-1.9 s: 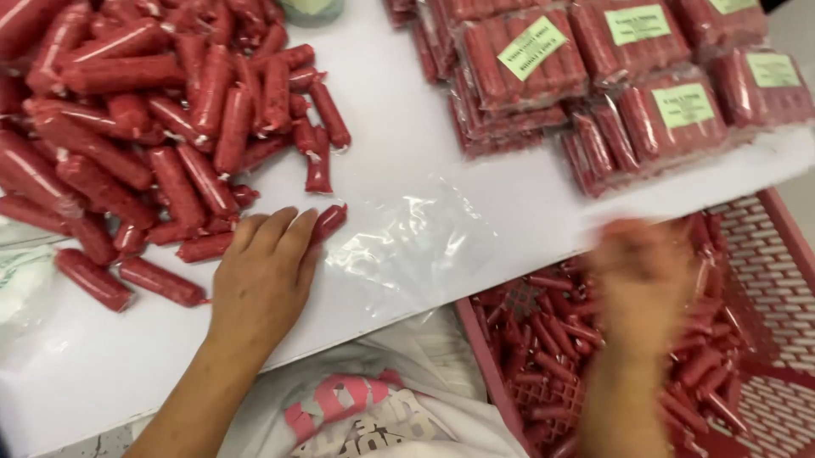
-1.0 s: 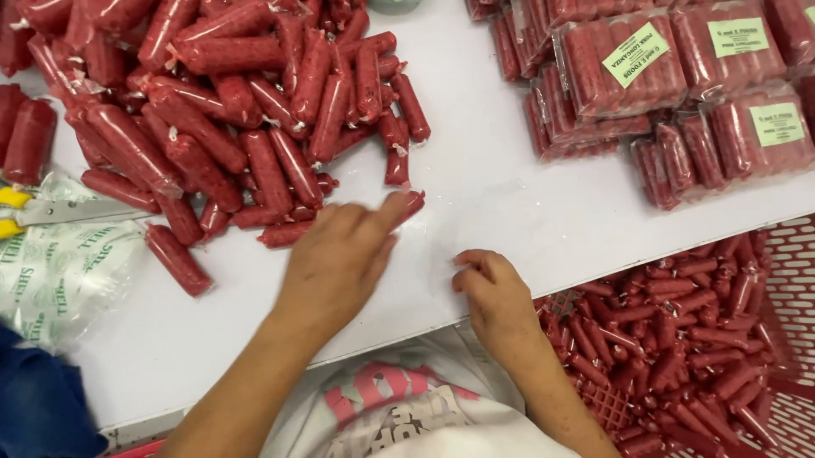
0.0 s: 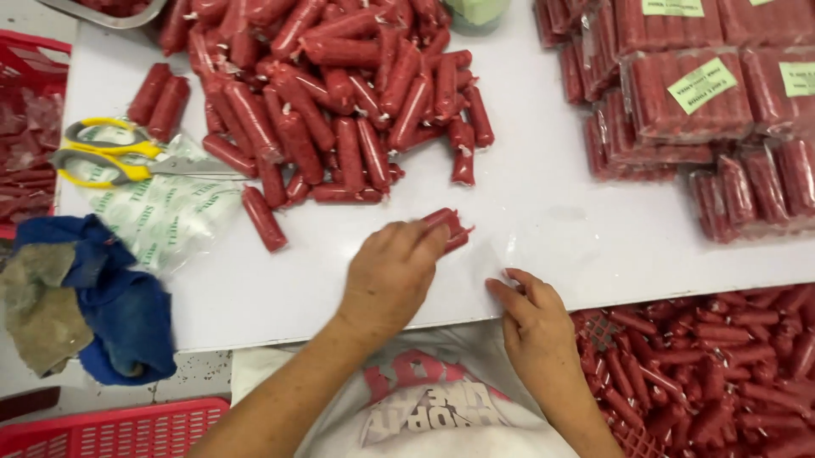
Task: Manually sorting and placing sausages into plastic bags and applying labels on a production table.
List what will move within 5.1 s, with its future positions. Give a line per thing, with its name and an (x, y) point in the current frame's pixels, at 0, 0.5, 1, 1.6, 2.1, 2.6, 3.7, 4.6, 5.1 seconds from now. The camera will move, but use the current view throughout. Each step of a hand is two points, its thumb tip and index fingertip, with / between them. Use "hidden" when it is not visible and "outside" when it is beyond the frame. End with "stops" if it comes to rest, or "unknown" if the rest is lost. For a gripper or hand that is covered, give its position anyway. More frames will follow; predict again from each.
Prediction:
clear plastic bag: (541, 242) (541, 261) (546, 251) (549, 255) (571, 226) (580, 238) (588, 234) (523, 241) (501, 234)
red sausage: (436, 221) (425, 225) (435, 200) hidden hidden hidden hidden hidden hidden
red sausage: (452, 240) (452, 240) (469, 237) hidden hidden hidden hidden hidden hidden
red sausage: (388, 224) (437, 238) (456, 222) hidden hidden hidden hidden hidden hidden
left hand: (427, 250)/(442, 227) (265, 239)/(258, 203) (452, 264)/(477, 230) (466, 328)/(495, 277) (495, 324)/(500, 266) (500, 310)/(509, 253) (484, 294)/(487, 246) (478, 293)/(483, 255) (456, 290)/(479, 229)
right hand: (514, 309)/(493, 283) (599, 310)/(616, 290) (477, 307)/(497, 275) (497, 310)/(497, 295) (563, 320)/(535, 247) (555, 315)/(541, 257) (522, 305)/(515, 233) (481, 303)/(479, 245) (458, 310)/(455, 248)

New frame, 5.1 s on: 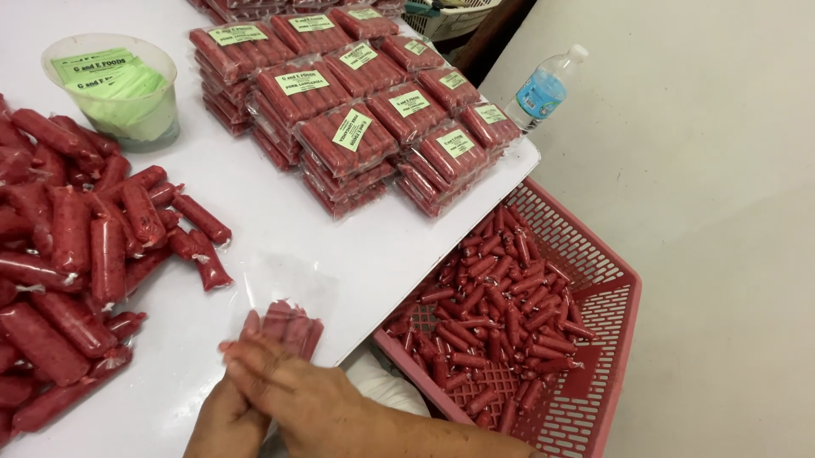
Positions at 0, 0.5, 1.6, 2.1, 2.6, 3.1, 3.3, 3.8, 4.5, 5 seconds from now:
clear plastic bag: (283, 312) (257, 344) (248, 357) (249, 357) (255, 347) (288, 302) (289, 308) (284, 318) (282, 312) (294, 306)
red sausage: (70, 392) (70, 392) (86, 380) outside (225, 407) (294, 295) (295, 293) hidden hidden hidden
left hand: (273, 387)/(263, 318) (237, 414)/(245, 353) (103, 415)/(102, 402) outside/(56, 439) (210, 438)/(201, 407) (294, 347)/(283, 321) (271, 373)/(243, 366) (275, 402)/(267, 406) (328, 363)/(313, 317) (324, 316)/(319, 324)
right hand: (274, 410)/(230, 360) (311, 345)/(290, 330) (291, 321)/(274, 302) (300, 320)/(283, 293) (309, 312)/(295, 276) (310, 255)/(290, 219) (330, 319)/(330, 246) (282, 363)/(262, 339) (355, 355)/(339, 354) (353, 371)/(346, 370)

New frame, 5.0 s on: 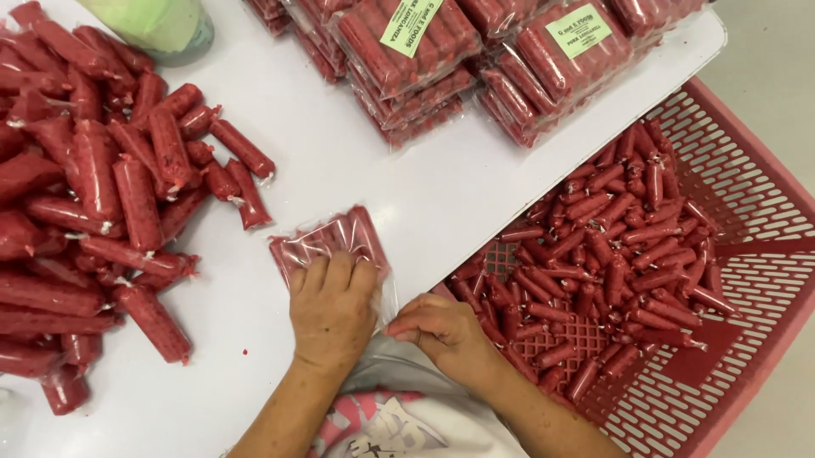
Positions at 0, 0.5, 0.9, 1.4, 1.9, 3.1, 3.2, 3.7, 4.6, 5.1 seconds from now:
clear plastic bag: (331, 254) (352, 263) (325, 272) (308, 280) (296, 304) (248, 286) (300, 292) (203, 342) (352, 266) (336, 299)
green paper label: hidden hidden hidden hidden hidden outside outside (149, 340) (359, 256) (369, 280)
left hand: (365, 268)/(359, 277) (335, 295)/(321, 270) (261, 319)/(222, 276) (299, 336)/(208, 268) (270, 297)/(270, 260) (261, 346)/(258, 315) (274, 329)/(277, 302) (187, 339)/(178, 339) (358, 271)/(351, 285) (333, 366)/(331, 358)
right hand: (395, 333)/(387, 332) (377, 332)/(364, 290) (359, 292)/(355, 224) (352, 340)/(334, 240) (359, 347)/(319, 249) outside outside (247, 318)/(238, 205) (384, 319)/(339, 248) (284, 273)/(270, 268)

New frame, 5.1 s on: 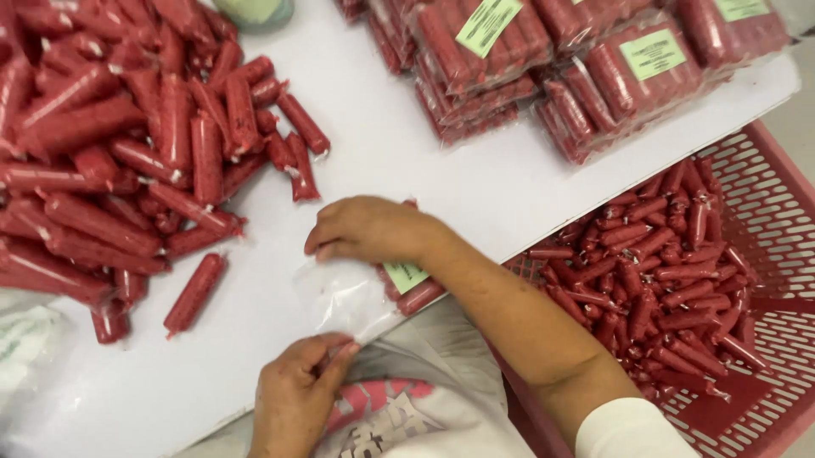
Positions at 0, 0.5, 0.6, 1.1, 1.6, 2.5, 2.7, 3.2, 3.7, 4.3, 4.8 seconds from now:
clear plastic bag: (369, 286) (336, 275) (329, 259) (374, 272) (401, 289) (519, 186) (514, 163) (503, 168) stops
green paper label: (405, 274) hidden hidden hidden hidden (526, 173) (522, 152) (510, 153) stops
left hand: (353, 352)/(350, 344) (270, 348)/(212, 243) (319, 323)/(254, 215) (324, 280)/(330, 276) (385, 325)/(381, 299) (386, 298)/(393, 269) (390, 299)/(398, 277) outside outside outside (28, 383)/(28, 370)
right hand: (323, 254)/(309, 248) (409, 224)/(390, 232) (410, 222)/(392, 229) (411, 271)/(410, 254) (405, 254)/(412, 176) (460, 220)/(487, 159) (468, 204)/(467, 159) (303, 369)/(275, 361) (35, 418)/(7, 406) (138, 427)/(73, 424) (74, 411)/(37, 412)

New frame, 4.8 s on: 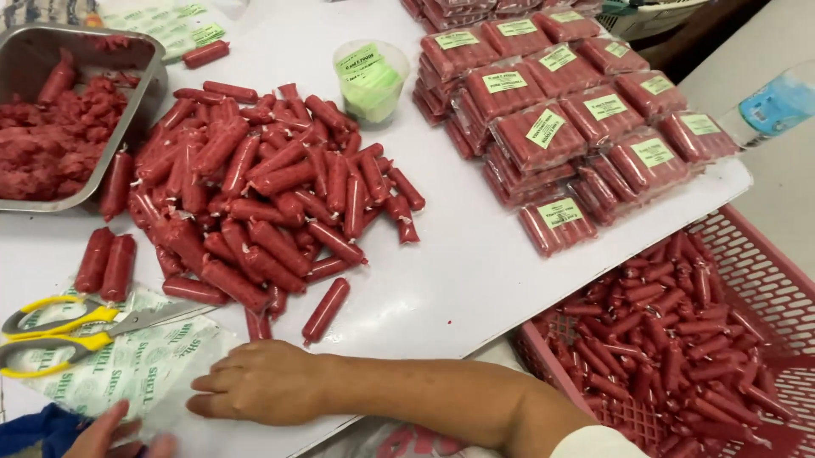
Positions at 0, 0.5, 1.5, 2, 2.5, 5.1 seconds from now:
clear plastic bag: (185, 413) (500, 281) (479, 261) (478, 262) (486, 264) (510, 281)
red sausage: (336, 242) (336, 242) (336, 242) (353, 256) (375, 293) hidden
left hand: (128, 407)/(122, 397) (489, 308)/(468, 325) (385, 252)/(371, 232) (372, 279)/(379, 249) (370, 316)/(374, 281) (348, 291)/(345, 276)
right hand: (228, 402)/(198, 401) (523, 263)/(541, 212) (481, 307)/(478, 306) (487, 307)/(465, 314) (506, 323)/(473, 314) (474, 344)/(457, 301)

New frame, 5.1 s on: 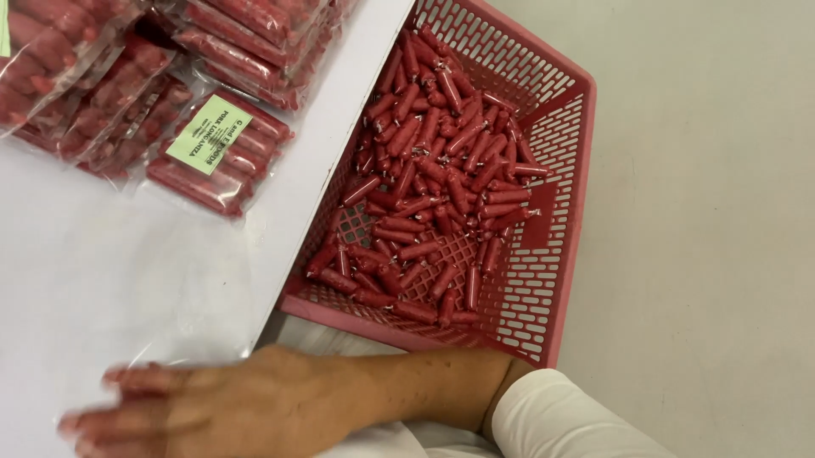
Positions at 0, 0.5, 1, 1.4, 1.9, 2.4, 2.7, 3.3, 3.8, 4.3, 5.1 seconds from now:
clear plastic bag: (185, 312) (158, 330) (73, 412) (82, 432) (62, 450) (58, 450) (64, 445) (73, 387) (75, 389) (59, 408) outside
red sausage: outside outside outside outside outside outside outside (61, 392) (54, 357) hidden hidden
right hand: outside/(88, 450) outside/(66, 454) outside (131, 345)/(106, 326) (118, 357)/(96, 340) (117, 373)/(84, 369) (135, 349)/(81, 341) (78, 329)/(7, 301) outside outside outside

